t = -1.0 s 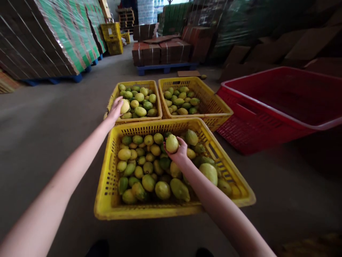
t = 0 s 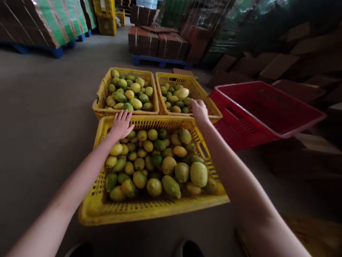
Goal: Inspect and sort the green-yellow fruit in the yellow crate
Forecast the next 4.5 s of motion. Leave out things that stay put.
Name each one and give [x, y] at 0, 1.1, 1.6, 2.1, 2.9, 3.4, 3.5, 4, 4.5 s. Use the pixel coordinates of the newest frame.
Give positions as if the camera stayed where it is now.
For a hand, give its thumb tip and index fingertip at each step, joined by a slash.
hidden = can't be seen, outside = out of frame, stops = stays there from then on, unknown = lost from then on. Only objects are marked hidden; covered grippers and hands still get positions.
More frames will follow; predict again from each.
oblong yellow-green lemon: [182, 93] [175, 103] stops
pale green lemon: hidden [148, 146] [134, 128] [112, 117] [127, 127] [134, 130] [135, 133] [141, 151] [137, 126]
dark green lemon: [159, 145] [159, 145] [159, 145] [159, 145] [159, 145] [144, 159] [138, 167] [136, 166] [141, 165]
left hand: [133, 124]/[131, 112] [148, 132]/[156, 135] [125, 121]/[133, 120] [106, 110]/[117, 103] [125, 120]/[132, 116] [130, 124]/[140, 122] [132, 125]/[143, 124] [142, 137]/[148, 140] [137, 122]/[144, 123]
right hand: [192, 102]/[189, 103] [165, 127]/[166, 124] [153, 160]/[153, 153] [149, 166]/[148, 161] [159, 138]/[163, 132] [143, 164]/[142, 156] [137, 175]/[135, 163] [136, 177]/[134, 164] [154, 145]/[153, 140]

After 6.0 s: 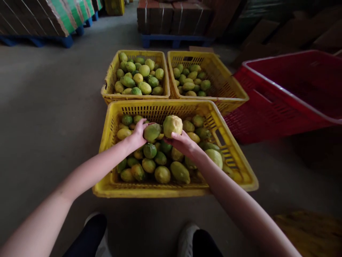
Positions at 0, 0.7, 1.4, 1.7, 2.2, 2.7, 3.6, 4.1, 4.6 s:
pale green lemon: [152, 132] [151, 122] [150, 130] [148, 131] [134, 124] [137, 131] [147, 128] [146, 133] [145, 126]
large bumpy green-yellow lemon: [173, 126] [166, 130] [165, 135] [164, 133] [160, 139] [162, 113] [170, 125] [174, 126] [166, 128]
left hand: [145, 118]/[153, 119] [147, 116]/[156, 113] [152, 117]/[153, 123] [149, 118]/[151, 123] [132, 115]/[140, 116] [132, 122]/[136, 122] [142, 115]/[148, 118] [143, 120]/[148, 120] [141, 115]/[146, 115]
right hand: [168, 131]/[167, 128] [157, 139]/[164, 127] [156, 144]/[166, 128] [156, 139]/[164, 129] [155, 146]/[160, 136] [151, 120]/[163, 112] [180, 107]/[164, 118] [182, 104]/[171, 117] [174, 114]/[168, 119]

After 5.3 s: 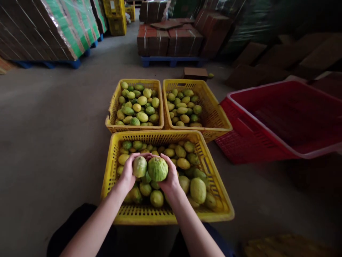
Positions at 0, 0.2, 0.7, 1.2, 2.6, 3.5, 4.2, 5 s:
pale green lemon: [139, 166] [138, 165] [136, 168] [139, 171] [139, 174] [139, 169] [139, 161] [139, 169]
large bumpy green-yellow lemon: [158, 168] [156, 168] [155, 173] [158, 181] [158, 174] [160, 171] [159, 164] [160, 165]
left hand: [140, 152]/[149, 154] [140, 151]/[148, 151] [139, 152]/[145, 150] [141, 154]/[147, 152] [135, 166]/[145, 167] [143, 162]/[146, 164] [134, 148]/[138, 150] [138, 153]/[141, 158]
right hand: [160, 153]/[154, 154] [159, 152]/[154, 155] [156, 157]/[148, 160] [160, 161]/[151, 163] [165, 167]/[154, 162] [168, 160]/[159, 159] [163, 153]/[161, 153] [166, 153]/[162, 154]

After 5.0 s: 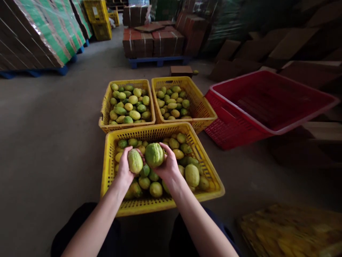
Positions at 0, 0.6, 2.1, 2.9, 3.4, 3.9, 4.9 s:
pale green lemon: [135, 161] [135, 159] [136, 155] [140, 156] [135, 158] [130, 152] [137, 147]
large bumpy green-yellow lemon: [154, 155] [156, 154] [157, 152] [156, 147] [154, 154] [148, 151] [151, 155]
left hand: [132, 147]/[136, 150] [132, 147]/[135, 148] [132, 150]/[136, 147] [135, 144]/[137, 142] [127, 142]/[133, 147] [127, 143]/[127, 140] [140, 145]/[136, 142]
right hand: [158, 143]/[155, 145] [160, 142]/[157, 143] [163, 146]/[156, 146] [159, 138]/[155, 138] [157, 139]/[153, 145] [154, 138]/[148, 140] [156, 142]/[154, 145]

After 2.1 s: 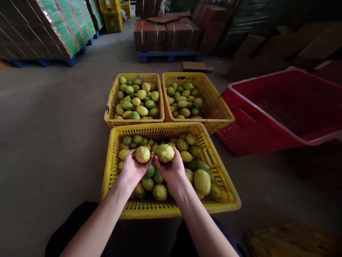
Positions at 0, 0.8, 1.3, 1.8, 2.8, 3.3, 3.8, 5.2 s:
pale green lemon: [142, 154] [146, 155] [141, 156] [138, 149] [144, 144] [144, 148] [138, 145] [139, 154]
large bumpy green-yellow lemon: [165, 153] [165, 147] [164, 155] [156, 149] [159, 154] [167, 156] [159, 151] [164, 158]
left hand: [137, 148]/[143, 145] [142, 142]/[144, 139] [133, 139]/[140, 146] [134, 140]/[134, 136] [147, 144]/[143, 140] [141, 143]/[148, 142] [134, 141]/[139, 138] [137, 146]/[141, 146]
right hand: [172, 146]/[164, 145] [170, 137]/[165, 137] [169, 138]/[163, 145] [164, 137]/[157, 139] [167, 142]/[163, 145] [176, 146]/[168, 147] [168, 146]/[161, 142] [168, 145]/[164, 146]

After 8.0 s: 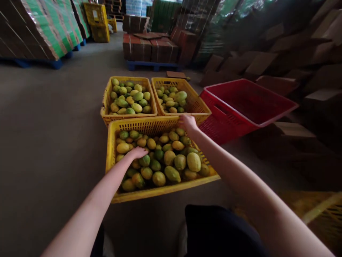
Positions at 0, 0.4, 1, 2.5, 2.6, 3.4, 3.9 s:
large bumpy green-yellow lemon: [181, 96] [183, 102] stops
oval yellow lemon: [178, 145] hidden hidden [175, 140] [175, 141] [163, 132] [166, 135]
small yellow lemon: [123, 148] [123, 148] [123, 148] [123, 148] [123, 148] [149, 125] [154, 132]

